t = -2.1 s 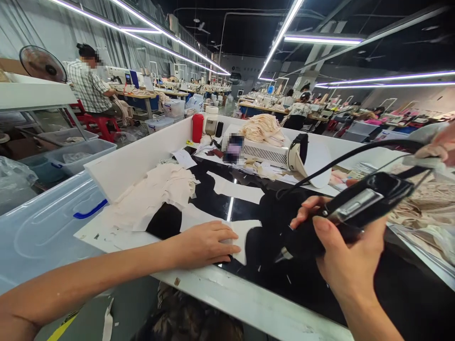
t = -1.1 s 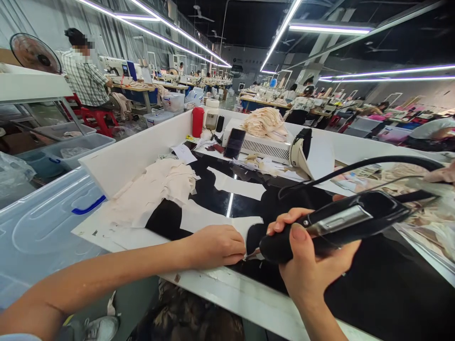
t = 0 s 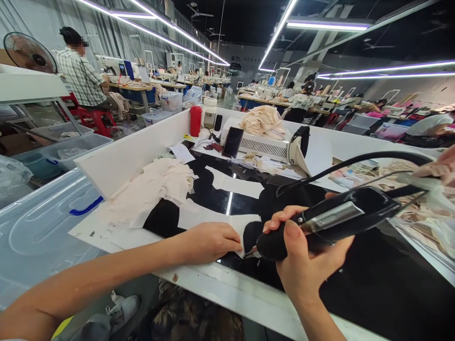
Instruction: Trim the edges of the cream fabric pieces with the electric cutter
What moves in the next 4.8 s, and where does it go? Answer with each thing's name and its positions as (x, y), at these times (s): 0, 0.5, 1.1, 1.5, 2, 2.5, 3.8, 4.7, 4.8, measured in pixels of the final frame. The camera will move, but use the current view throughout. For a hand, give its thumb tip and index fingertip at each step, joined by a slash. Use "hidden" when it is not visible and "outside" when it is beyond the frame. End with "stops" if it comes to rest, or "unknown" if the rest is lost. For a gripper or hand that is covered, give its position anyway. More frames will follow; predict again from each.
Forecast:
black electric cutter: (326, 224) (325, 222) (321, 220) (321, 220) (323, 221) (327, 220) (342, 213) (337, 215) (336, 215)
left hand: (231, 246)/(242, 256) (241, 250)/(241, 252) (241, 249)/(240, 254) (236, 252)/(240, 254) stops
right hand: (281, 217)/(330, 196) (280, 216)/(316, 213) (278, 218)/(311, 212) (275, 219)/(310, 212) (284, 216)/(320, 210) (280, 217)/(318, 213) (292, 211)/(326, 212) (287, 214)/(325, 212) (286, 214)/(326, 211)

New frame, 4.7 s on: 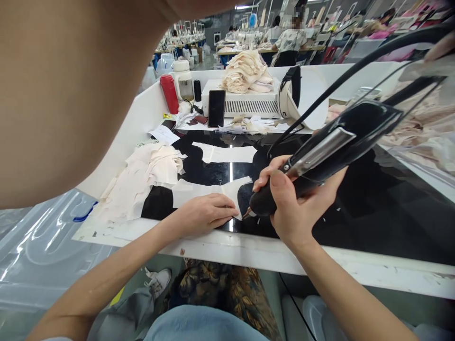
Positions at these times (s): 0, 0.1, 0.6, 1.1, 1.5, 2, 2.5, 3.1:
black electric cutter: (320, 156) (319, 156) (328, 152) (321, 155) (314, 158) (311, 159) (304, 159) (331, 154)
cream fabric piece: (210, 192) (210, 192) (210, 193) (210, 193) (210, 193) (209, 193) (210, 193) (204, 204)
left hand: (232, 217)/(239, 217) (232, 217)/(239, 216) (231, 218)/(239, 217) (232, 218)/(240, 217) (233, 218)/(241, 218) (232, 218)/(240, 218) (232, 218)/(241, 216) (225, 232)/(233, 228)
right hand: (268, 170)/(308, 156) (267, 170)/(309, 156) (270, 165)/(313, 149) (268, 166)/(310, 152) (264, 167)/(305, 152) (263, 168)/(305, 152) (259, 167)/(299, 151) (277, 159)/(322, 146)

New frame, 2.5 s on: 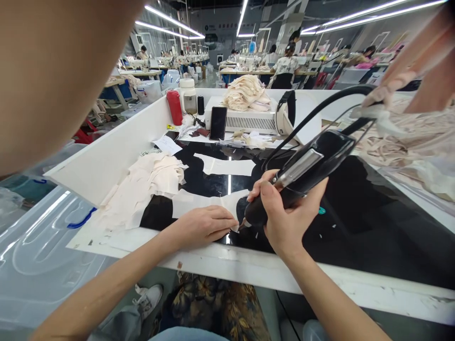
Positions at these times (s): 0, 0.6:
black electric cutter: (299, 176) (323, 172)
cream fabric piece: (209, 204) (203, 215)
left hand: (231, 231)/(239, 229) (223, 245)/(231, 241)
right hand: (258, 181)/(294, 168) (274, 174)/(315, 165)

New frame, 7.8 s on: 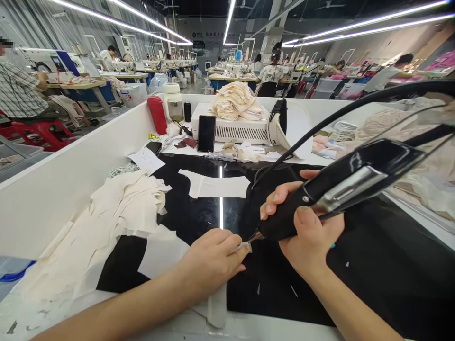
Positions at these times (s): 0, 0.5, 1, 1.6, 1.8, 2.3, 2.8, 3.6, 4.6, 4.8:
black electric cutter: (340, 188) (341, 188) (343, 189) (347, 188) (342, 191) (340, 190) (341, 193) (347, 193) stops
left hand: (246, 264)/(249, 248) (244, 267)/(248, 248) (243, 265)/(247, 249) (243, 262)/(247, 249) (244, 261)/(246, 249) (242, 260)/(246, 248) (241, 259)/(246, 247) (233, 254)/(237, 253) (232, 255)/(241, 253) (232, 256)/(240, 255)
right hand: (292, 202)/(302, 176) (293, 203)/(303, 178) (296, 204)/(305, 177) (295, 204)/(306, 179) (292, 205)/(303, 180) (293, 203)/(304, 181) (293, 203)/(304, 182) (294, 202)/(309, 181) (294, 203)/(312, 186) (294, 199)/(311, 181)

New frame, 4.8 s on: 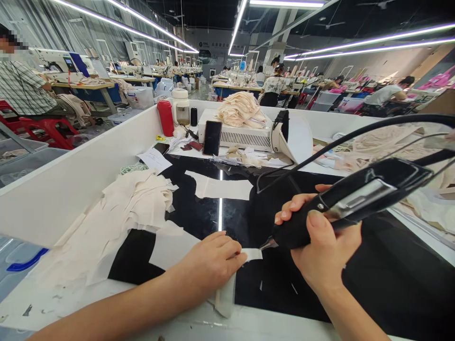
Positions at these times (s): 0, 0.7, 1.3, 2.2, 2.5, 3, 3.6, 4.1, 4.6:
black electric cutter: (348, 203) (338, 200) (346, 202) (357, 217) (354, 214) (355, 214) (347, 203) (370, 235) (378, 261)
left hand: (237, 260)/(245, 259) (241, 263)/(248, 261) (239, 262)/(246, 261) (237, 260)/(245, 260) (238, 261)/(245, 261) (237, 261)/(245, 261) (209, 267)/(230, 263) (208, 264)/(228, 261) (209, 263)/(229, 260)
right hand: (303, 206)/(318, 190) (291, 205)/(305, 188) (303, 208)/(316, 192) (312, 224)/(320, 201) (307, 220)/(319, 199) (302, 217)/(317, 200) (302, 206)/(318, 190) (310, 234)/(330, 213) (310, 252)/(334, 227)

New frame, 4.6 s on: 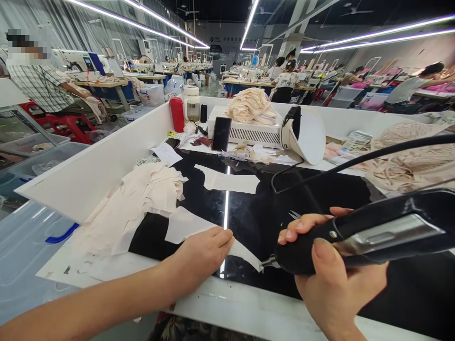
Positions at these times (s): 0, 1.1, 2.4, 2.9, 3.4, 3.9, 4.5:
black electric cutter: (370, 237) (363, 238) (330, 209) (324, 203) (308, 194) (308, 201) (305, 198)
left hand: (215, 246)/(234, 245) (223, 257)/(239, 250) (234, 284)/(240, 262) (234, 284)/(241, 261) (236, 282)/(243, 261) (230, 275)/(233, 252) (233, 290)/(234, 256)
right hand: (308, 230)/(333, 211) (311, 235)/(332, 214) (290, 211)/(308, 193) (280, 206)/(296, 192) (267, 199)/(282, 185) (263, 206)/(284, 191) (264, 202)/(282, 186)

